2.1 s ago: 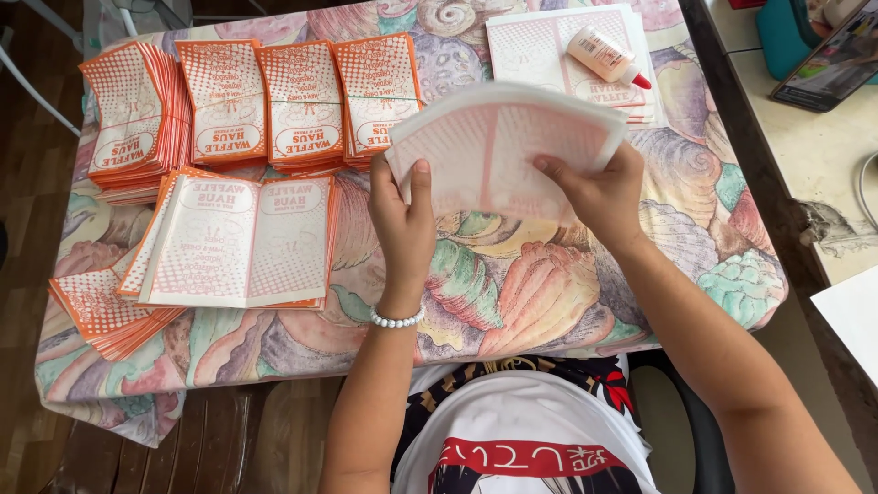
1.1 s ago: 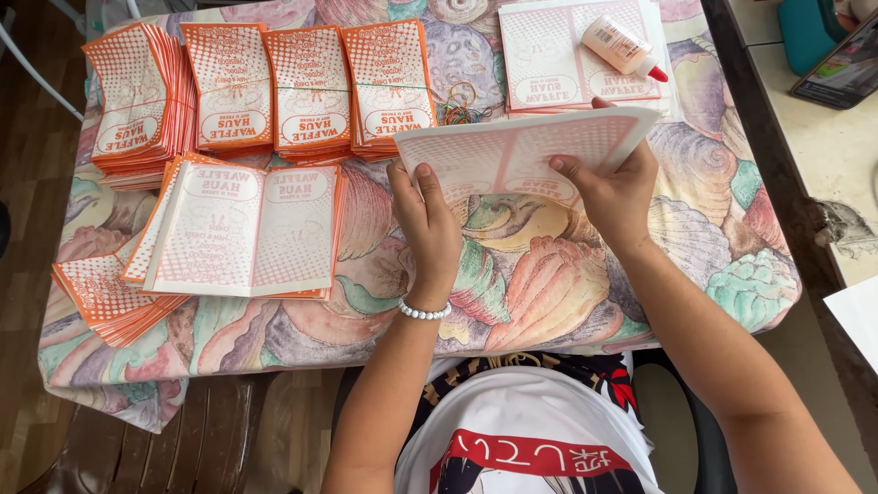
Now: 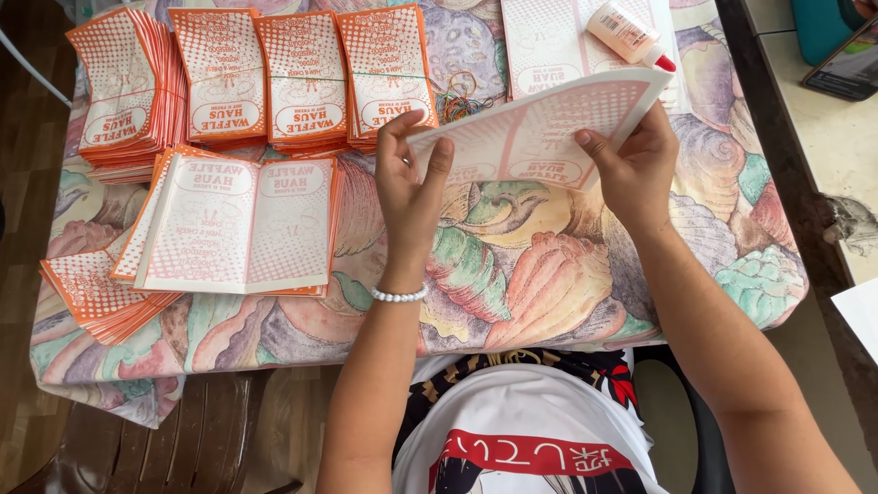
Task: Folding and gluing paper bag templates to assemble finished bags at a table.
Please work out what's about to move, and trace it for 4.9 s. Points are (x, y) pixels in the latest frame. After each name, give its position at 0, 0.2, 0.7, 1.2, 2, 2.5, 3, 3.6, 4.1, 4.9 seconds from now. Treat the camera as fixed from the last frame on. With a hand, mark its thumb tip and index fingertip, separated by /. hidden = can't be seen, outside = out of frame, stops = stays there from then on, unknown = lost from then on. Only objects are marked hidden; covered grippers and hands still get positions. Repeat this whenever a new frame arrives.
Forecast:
thin stack of white and orange paper bag templates: (521, 134) (519, 131) (526, 131) (514, 134) (521, 134) (522, 140) (525, 184) (527, 227) (523, 236) (530, 243)
left hand: (445, 143)/(419, 116) (442, 143)/(440, 129) (435, 142)/(436, 138) (429, 148)/(432, 138) (432, 144)/(435, 137) (430, 146)/(434, 137) (429, 168)/(443, 173) (445, 222)/(456, 233) (442, 228)/(450, 236) (442, 201)/(450, 194)
right hand: (579, 130)/(608, 102) (579, 127)/(606, 98) (579, 131)/(605, 111) (569, 141)/(609, 86) (571, 143)/(595, 119) (569, 147)/(597, 122) (570, 186)/(592, 146) (502, 155)/(502, 151) (494, 163)/(493, 162) (493, 183)/(497, 182)

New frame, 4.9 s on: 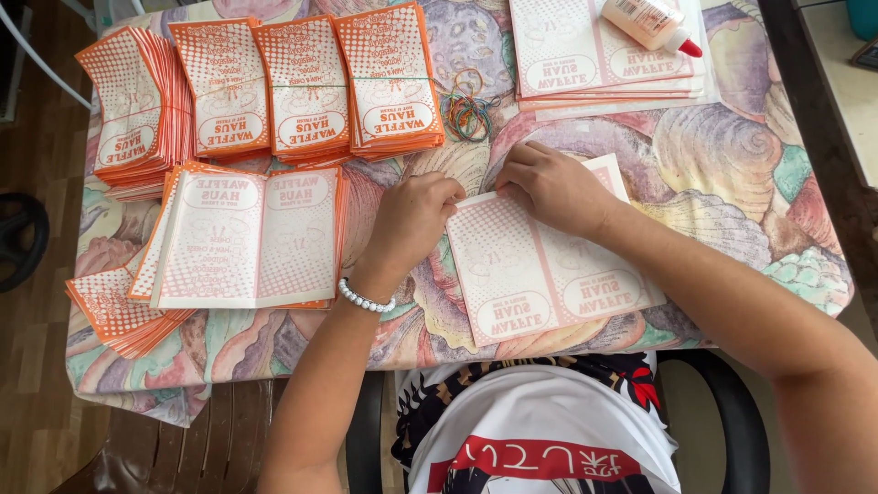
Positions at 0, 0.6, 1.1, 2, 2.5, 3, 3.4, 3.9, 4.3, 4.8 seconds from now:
left hand: (450, 209)/(459, 202) (447, 206)/(458, 208) (452, 216)/(461, 219) (451, 212)/(454, 220) (464, 235)/(488, 210) (472, 247)/(484, 215) (472, 246)/(486, 214) (472, 245)/(486, 216) (473, 245)/(484, 216) (466, 244)/(478, 203)
right hand: (503, 189)/(507, 187) (513, 196)/(516, 198) (520, 202)/(525, 209) (512, 204)/(496, 211) (515, 200)/(500, 211) (506, 259)/(487, 209) (514, 267)/(497, 231) (512, 266)/(498, 230) (501, 219)/(491, 197) (502, 211)/(510, 209)

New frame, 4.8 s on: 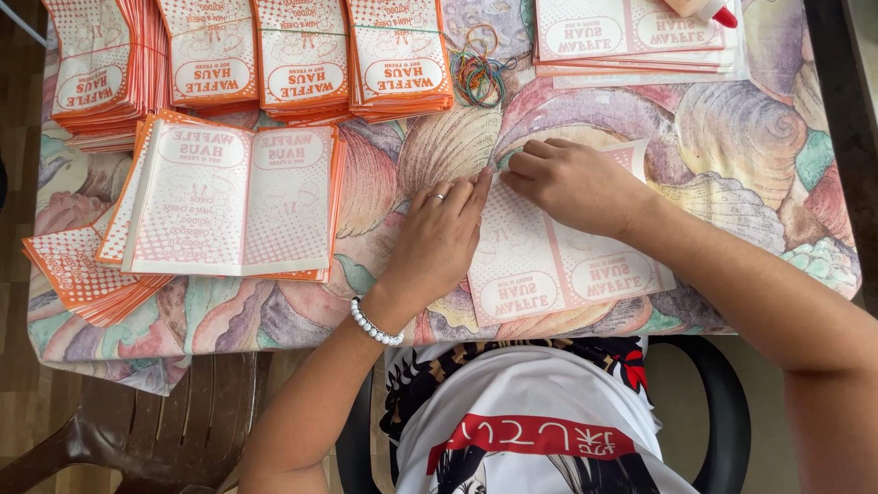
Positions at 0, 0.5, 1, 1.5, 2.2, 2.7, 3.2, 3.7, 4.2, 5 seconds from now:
thin stack of white and orange paper bag templates: (553, 235) (553, 234) (551, 234) (550, 235) (551, 234) (560, 235) (557, 235) (557, 233) (557, 234) (590, 170)
left hand: (475, 217)/(490, 173) (475, 221)/(494, 170) (481, 218)/(500, 170) (498, 205)/(517, 171) (514, 200)/(535, 162) (542, 196)/(561, 159) (544, 200)/(567, 156) (547, 190)/(573, 151) (565, 156)/(571, 155) (499, 130)/(496, 140)
right hand: (514, 183)/(521, 182) (530, 177)/(536, 175) (542, 174)/(545, 172) (583, 167)/(586, 167) (595, 173)/(599, 167) (621, 159)/(633, 167) (621, 160)/(612, 163) (705, 116)/(663, 114) (649, 158)/(629, 149) (648, 144)/outside

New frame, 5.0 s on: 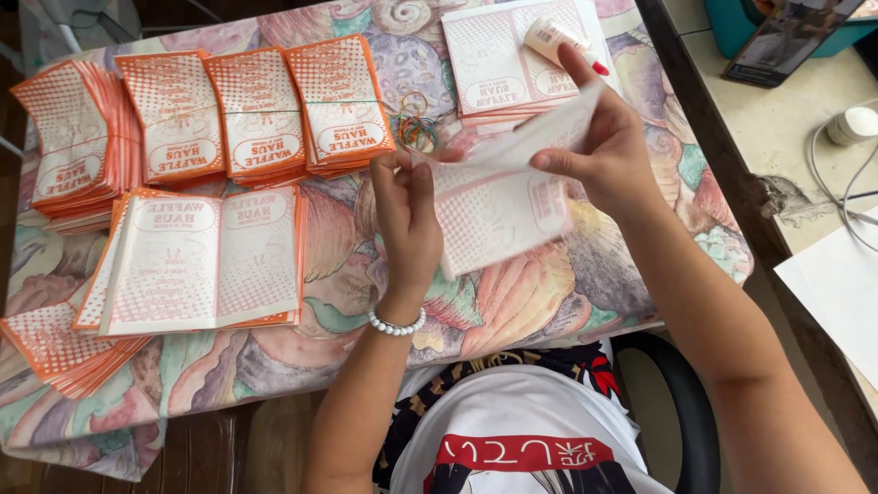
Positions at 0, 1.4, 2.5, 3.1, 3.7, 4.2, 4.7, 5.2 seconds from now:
thin stack of white and orange paper bag templates: (499, 189) (504, 270) stops
left hand: (420, 166)/(420, 174) (432, 251)/(422, 227) (452, 258)/(426, 217) (450, 261)/(424, 216) (449, 258)/(431, 213) (449, 227)/(455, 196) (447, 228)/(458, 203) (460, 239)/(462, 202)
right hand: (539, 165)/(564, 54) (429, 211)/(428, 203) (460, 209)/(461, 211) (460, 210)/(465, 212) (477, 208)/(486, 213) (478, 209)/(481, 211) (510, 192)/(506, 200) (521, 207)/(527, 215)

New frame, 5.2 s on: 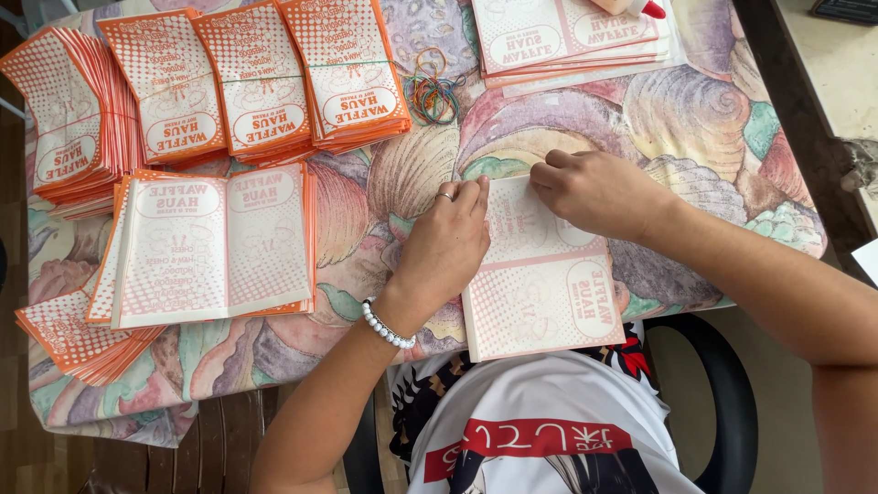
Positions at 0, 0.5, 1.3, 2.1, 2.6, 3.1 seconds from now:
left hand: (484, 223)/(485, 180) (494, 224)/(493, 179) (512, 232)/(510, 180) (513, 233)/(519, 177) (512, 233)/(520, 177) (511, 197)/(518, 179)
right hand: (553, 184)/(559, 192) (547, 186)/(545, 187) (573, 187)/(581, 193) (574, 192)/(563, 186) (573, 185)/(562, 181) (632, 172)/(615, 152)

